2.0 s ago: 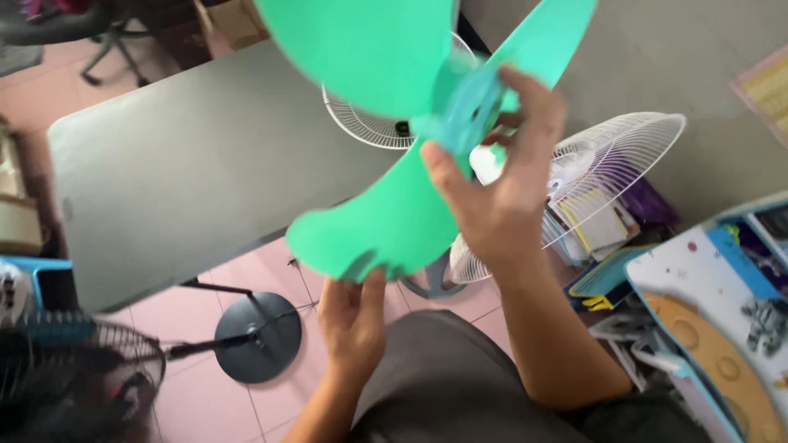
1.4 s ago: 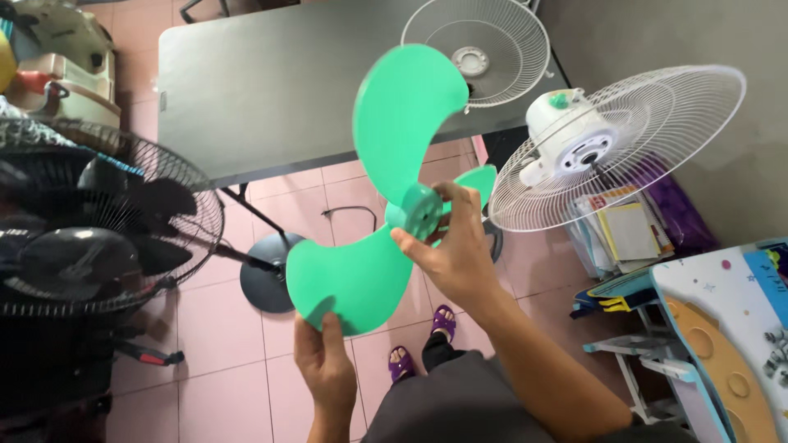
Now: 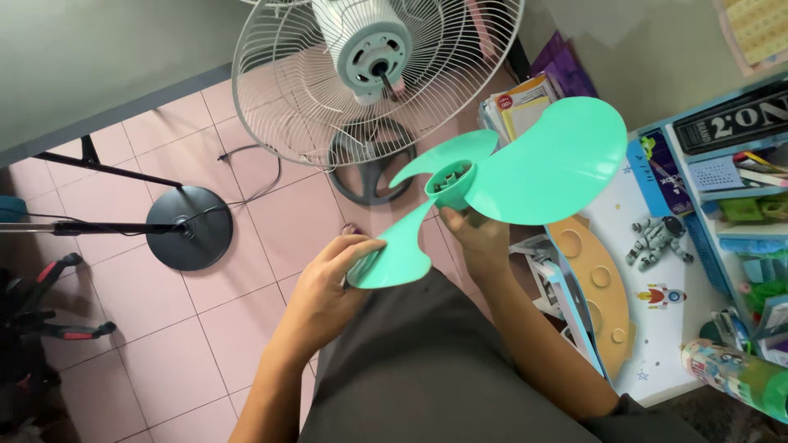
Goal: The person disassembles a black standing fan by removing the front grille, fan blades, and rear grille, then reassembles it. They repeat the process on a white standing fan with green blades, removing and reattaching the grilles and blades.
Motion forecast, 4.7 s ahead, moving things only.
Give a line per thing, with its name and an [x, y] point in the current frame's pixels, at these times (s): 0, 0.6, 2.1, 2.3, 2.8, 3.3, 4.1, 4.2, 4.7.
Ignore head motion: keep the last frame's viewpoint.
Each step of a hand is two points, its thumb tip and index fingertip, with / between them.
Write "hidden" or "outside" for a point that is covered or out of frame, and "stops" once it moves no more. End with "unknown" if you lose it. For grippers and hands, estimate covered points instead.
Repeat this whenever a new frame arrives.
green three-blade fan propeller: [453, 187] [416, 167] [423, 160] [423, 163] [429, 166] [418, 163] [419, 159] [416, 156] [404, 134]
left hand: [371, 279]/[380, 244] [341, 267]/[359, 220] [406, 238]/[418, 186] [396, 233]/[409, 180] [371, 192]/[372, 158] [325, 148]/[312, 129] [283, 139]/[282, 100] [279, 136]/[282, 99] [273, 146]/[280, 107]
right hand: [445, 211]/[452, 185] [422, 198]/[429, 170] [445, 199]/[431, 190] [443, 198]/[428, 190] [448, 160]/[433, 149] [435, 159]/[421, 160] [445, 159]/[427, 166] [442, 155]/[424, 163] [430, 132]/[414, 142]

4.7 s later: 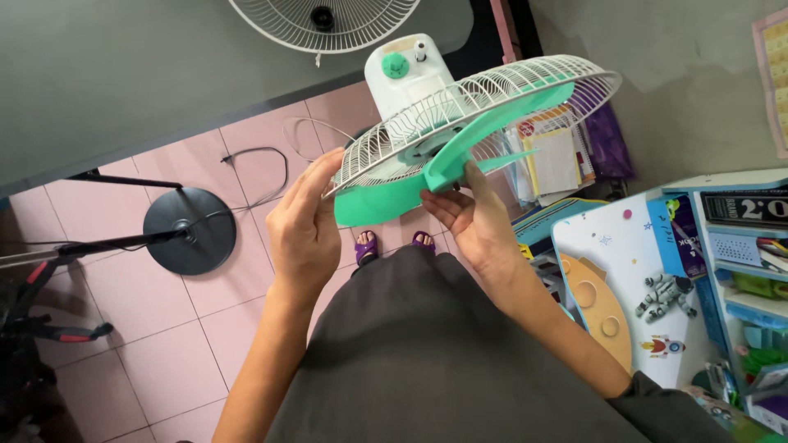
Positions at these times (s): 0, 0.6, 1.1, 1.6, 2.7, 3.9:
green three-blade fan propeller: [445, 170] [441, 166] [435, 170] [499, 191] stops
black round blade cap: [321, 17] [321, 17] [321, 17] [321, 17] [356, 64] [417, 297]
left hand: [322, 194]/[337, 160] [323, 190]/[319, 148] [317, 185]/[314, 148] [272, 174]/[289, 155] [245, 47]/[267, 57] [327, 209]/[352, 207]
right hand: [472, 170]/[452, 176] [422, 189]/[467, 158] [416, 196]/[464, 159] [427, 224]/[441, 220] [350, 78]/[359, 55] [396, 294]/[445, 278]

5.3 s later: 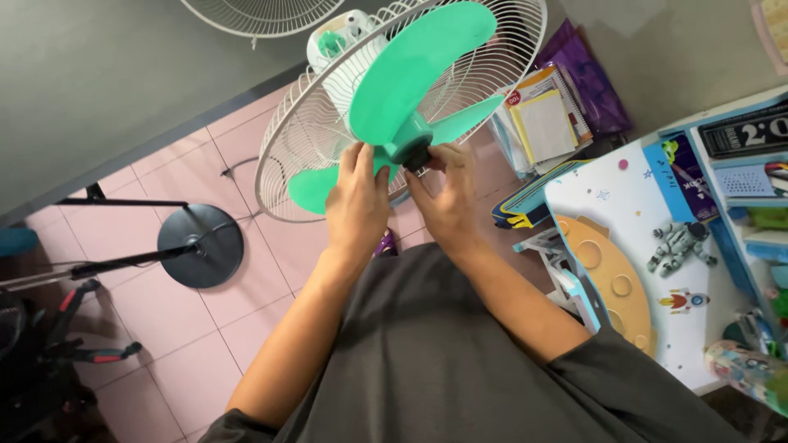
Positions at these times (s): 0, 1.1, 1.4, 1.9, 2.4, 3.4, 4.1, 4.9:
left hand: [386, 167]/[369, 138] [375, 157]/[375, 142] stops
right hand: [409, 174]/[431, 147] [407, 169]/[434, 148] [428, 152]/[420, 170] [432, 152]/[417, 163] [403, 173]/[423, 145] [406, 169]/[436, 140] [402, 175]/[425, 149] [418, 163]/[440, 145]

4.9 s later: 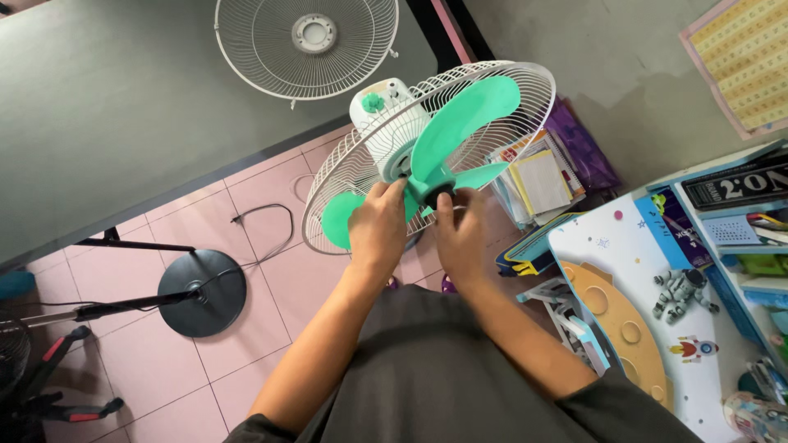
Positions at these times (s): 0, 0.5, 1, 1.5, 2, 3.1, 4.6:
green three-blade fan propeller: [430, 182] [431, 182] [429, 189] [428, 184] [428, 186] [433, 188] [432, 209]
black round blade cap: [438, 194] [440, 196] [435, 202] [437, 198] [437, 200] [439, 213] [439, 213]
left hand: [400, 195]/[403, 181] [401, 196]/[405, 181] [399, 199]/[404, 183] [398, 201]/[405, 184] [398, 202]/[406, 187] [400, 204]/[405, 191] [348, 263]/[363, 244]
right hand: [437, 202]/[456, 187] [433, 207]/[458, 183] [445, 196]/[443, 200] [428, 208]/[442, 197] [426, 212]/[440, 197] [434, 221]/[463, 195] [412, 249]/[417, 243]

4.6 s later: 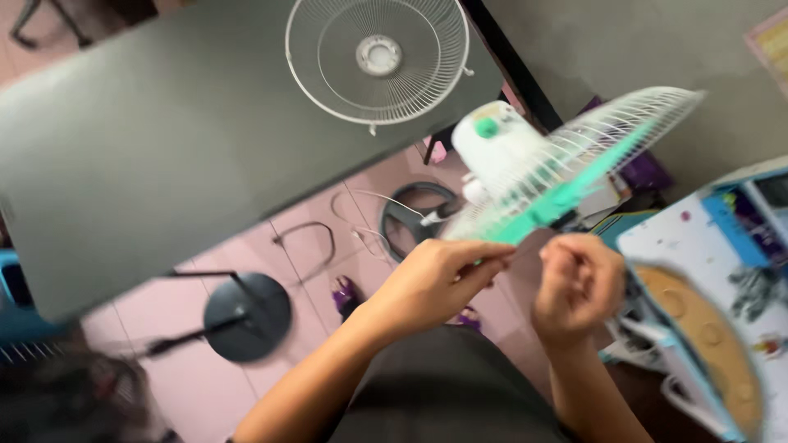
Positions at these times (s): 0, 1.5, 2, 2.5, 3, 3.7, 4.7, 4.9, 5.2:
white wire front fan grille: [378, 53] [373, 69] [319, 88] [360, 173] [447, 254] [534, 269] [591, 197] [591, 188] [589, 184]
left hand: [491, 265]/[501, 245] [306, 139]/[313, 136] [276, 106]/[291, 113] [269, 93]/[295, 86] [349, 175]/[371, 166] [421, 216]/[435, 222] [481, 271]/[493, 265] [486, 265]/[481, 262] [489, 248]/[478, 250]
right hand: [563, 249]/[572, 241] [349, 141]/[346, 136] [380, 122]/[382, 120] [478, 225]/[479, 211] [584, 345]/[576, 338] [691, 310]/[663, 302] [735, 141]/[717, 128] [728, 135]/[708, 121] [721, 137]/[700, 125]

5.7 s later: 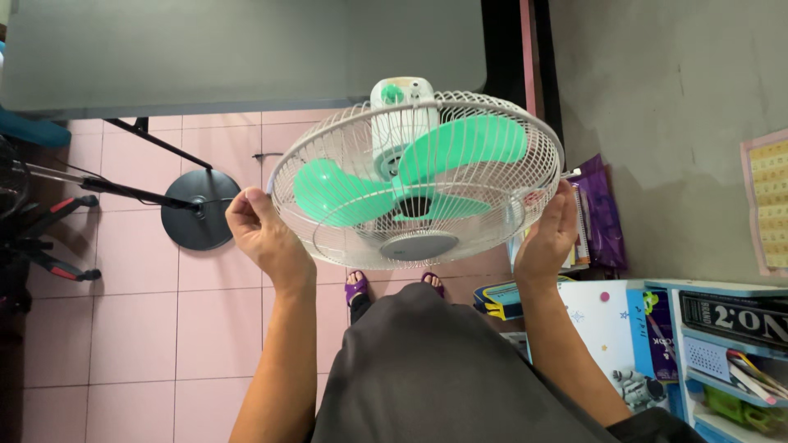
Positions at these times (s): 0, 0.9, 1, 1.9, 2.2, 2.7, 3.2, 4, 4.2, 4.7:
white wire front fan grille: [415, 187] [413, 189] [414, 190] [406, 178] [410, 178] [406, 183] [396, 166] [448, 147] [452, 150] [467, 160]
left hand: [251, 193]/[258, 194] [257, 203]/[256, 200] [259, 205]/[255, 201] [386, 227]/[316, 116] [389, 227]/[326, 127] [391, 227]/[317, 128] [489, 217]/[491, 122] [580, 193]/[625, 109] [571, 191]/[617, 114] [560, 191]/[609, 121]
right hand: [561, 199]/[554, 177] [554, 188]/[553, 172] [554, 188]/[552, 170] [526, 167]/[541, 148] [527, 170]/[535, 147] [526, 173]/[531, 151] [473, 211]/[460, 209] [492, 196]/[486, 192] [496, 194]/[493, 197] [518, 192]/[510, 194]

